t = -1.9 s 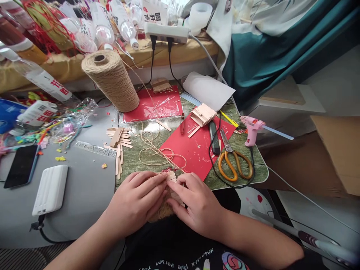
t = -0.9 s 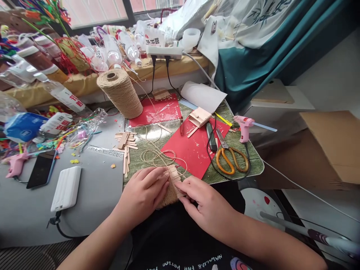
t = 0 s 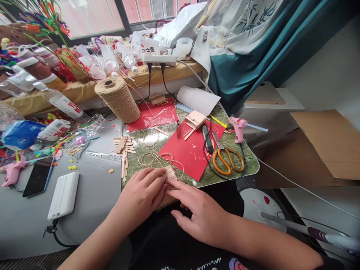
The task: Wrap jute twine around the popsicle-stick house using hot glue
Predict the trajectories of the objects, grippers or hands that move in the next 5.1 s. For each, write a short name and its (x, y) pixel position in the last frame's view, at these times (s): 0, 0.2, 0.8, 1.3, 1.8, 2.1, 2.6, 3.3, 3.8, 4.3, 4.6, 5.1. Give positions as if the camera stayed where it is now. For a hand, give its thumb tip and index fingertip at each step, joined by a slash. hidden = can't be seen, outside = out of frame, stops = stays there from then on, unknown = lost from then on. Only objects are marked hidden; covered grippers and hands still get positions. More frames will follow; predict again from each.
loose jute twine strand: (157, 159) (158, 158) (158, 155) (158, 156) (158, 156) (157, 156) (155, 157) (157, 157) (156, 157) (160, 161) (162, 162) (165, 163)
left hand: (163, 186)/(168, 180) (162, 185)/(168, 181) (165, 166)/(167, 170) (164, 163)/(166, 169) (162, 166)/(164, 168) (164, 169)/(165, 170) (162, 170)/(164, 168) (159, 166)/(162, 168) (163, 168)/(163, 167) (165, 170)/(163, 170) (162, 169)/(161, 170) (161, 182)/(161, 176)
right hand: (176, 213)/(163, 193) (175, 211)/(163, 192) (175, 211)/(165, 193) (175, 212)/(165, 194) (175, 211)/(164, 193) (173, 202)/(164, 184) (170, 198)/(160, 184) (169, 197)/(160, 179) (173, 197)/(166, 182) (186, 211)/(177, 197) (189, 209)/(183, 198) (183, 202)/(177, 200)

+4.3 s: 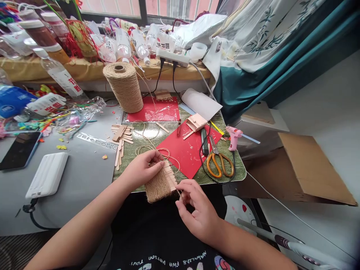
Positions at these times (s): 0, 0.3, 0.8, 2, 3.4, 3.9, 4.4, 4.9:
twine-wrapped popsicle-stick house: (160, 182) (160, 181) (163, 182) (150, 172) (153, 170) (152, 171) (149, 175) (149, 176)
loose jute twine strand: (161, 154) (163, 155) (166, 156) (163, 156) (167, 157) (169, 158) (171, 157) (169, 160)
left hand: (164, 163)/(162, 163) (162, 161)/(160, 163) (160, 174)/(161, 168) (146, 161)/(144, 154) (155, 184)/(167, 168) (156, 184)/(163, 171) (145, 169)/(144, 156) (148, 178)/(150, 162)
right hand: (180, 203)/(175, 189) (183, 202)/(179, 191) (178, 195)/(173, 193) (172, 184)/(164, 172) (173, 184)/(165, 174) (173, 185)/(165, 175) (169, 179)/(160, 167) (165, 182)/(157, 169)

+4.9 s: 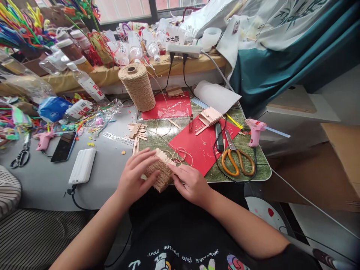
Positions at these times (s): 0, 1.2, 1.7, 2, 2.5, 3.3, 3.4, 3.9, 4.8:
twine-wrapped popsicle-stick house: (159, 170) (162, 166) (161, 166) (163, 165) (163, 166) (163, 165) (163, 165) (163, 164) (160, 167)
loose jute twine strand: (178, 155) (183, 155) (184, 157) (185, 157) (188, 159) (187, 163) (187, 163) (187, 163) (170, 176)
left hand: (159, 172)/(160, 157) (166, 180)/(173, 167) (166, 181)/(173, 170) (166, 180)/(173, 170) (166, 180)/(171, 168) (166, 180)/(172, 167) (166, 180)/(172, 167) (165, 181)/(175, 173) (165, 183)/(172, 174)
right hand: (175, 177)/(166, 164) (181, 181)/(173, 171) (182, 182)/(172, 170) (181, 187)/(174, 173) (189, 185)/(183, 178) (183, 187)/(174, 173) (183, 187)/(173, 173) (181, 190)/(172, 174) (181, 197)/(174, 180)

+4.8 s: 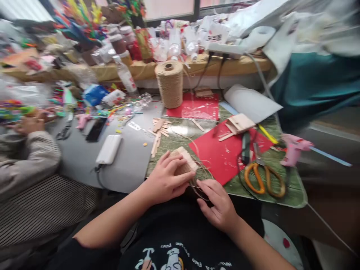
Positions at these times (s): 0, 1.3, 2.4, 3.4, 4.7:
pink hot glue gun: (294, 147) (236, 183) (223, 194) (223, 194) (304, 149)
loose jute twine strand: (201, 177) (213, 175) stops
right hand: (200, 201)/(197, 182) (225, 187)/(223, 184) (217, 197)/(218, 197) (217, 197)/(219, 199) (290, 147)/(289, 145)

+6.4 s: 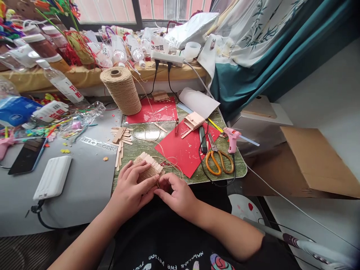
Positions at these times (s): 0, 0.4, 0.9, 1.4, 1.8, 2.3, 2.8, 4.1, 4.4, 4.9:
loose jute twine strand: (169, 166) (169, 166) (166, 164) (165, 164) (165, 164) (166, 164) (166, 163) (155, 148) stops
left hand: (151, 186)/(158, 178) (152, 185)/(156, 170) (151, 185)/(159, 176) (152, 184)/(160, 176) (152, 184)/(158, 176) (152, 185)/(160, 176) (151, 186)/(159, 177) (151, 186)/(159, 175) (150, 187)/(159, 178) (136, 185)/(151, 179)
right hand: (155, 192)/(157, 186) (166, 186)/(160, 179) (167, 180)/(160, 181) (170, 173)/(165, 174) (167, 179)/(163, 181) (168, 180)/(163, 182) (166, 181)/(162, 183) (151, 166)/(153, 166) (152, 166)/(154, 166) (152, 170)/(156, 170)

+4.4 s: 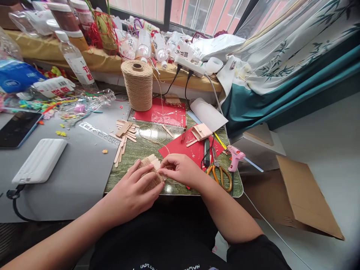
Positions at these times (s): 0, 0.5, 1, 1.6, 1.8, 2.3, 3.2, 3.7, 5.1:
loose jute twine strand: (164, 152) (166, 153) (163, 165) (170, 171) (171, 171) (173, 169) stops
left hand: (153, 193)/(165, 186) (141, 189)/(159, 186) (139, 191)/(160, 183) (141, 190)/(159, 183) (145, 190)/(160, 180) (146, 187)/(159, 182) (156, 172)/(160, 170) (160, 173)/(161, 168) (154, 188)/(158, 183)
right hand: (159, 171)/(161, 171) (159, 176)/(163, 177) (158, 171)/(160, 172) (159, 161)/(160, 161) (159, 161)/(162, 161) (160, 158)/(164, 157) (162, 155)/(163, 153) (162, 156)/(163, 153) (168, 157)/(167, 153)

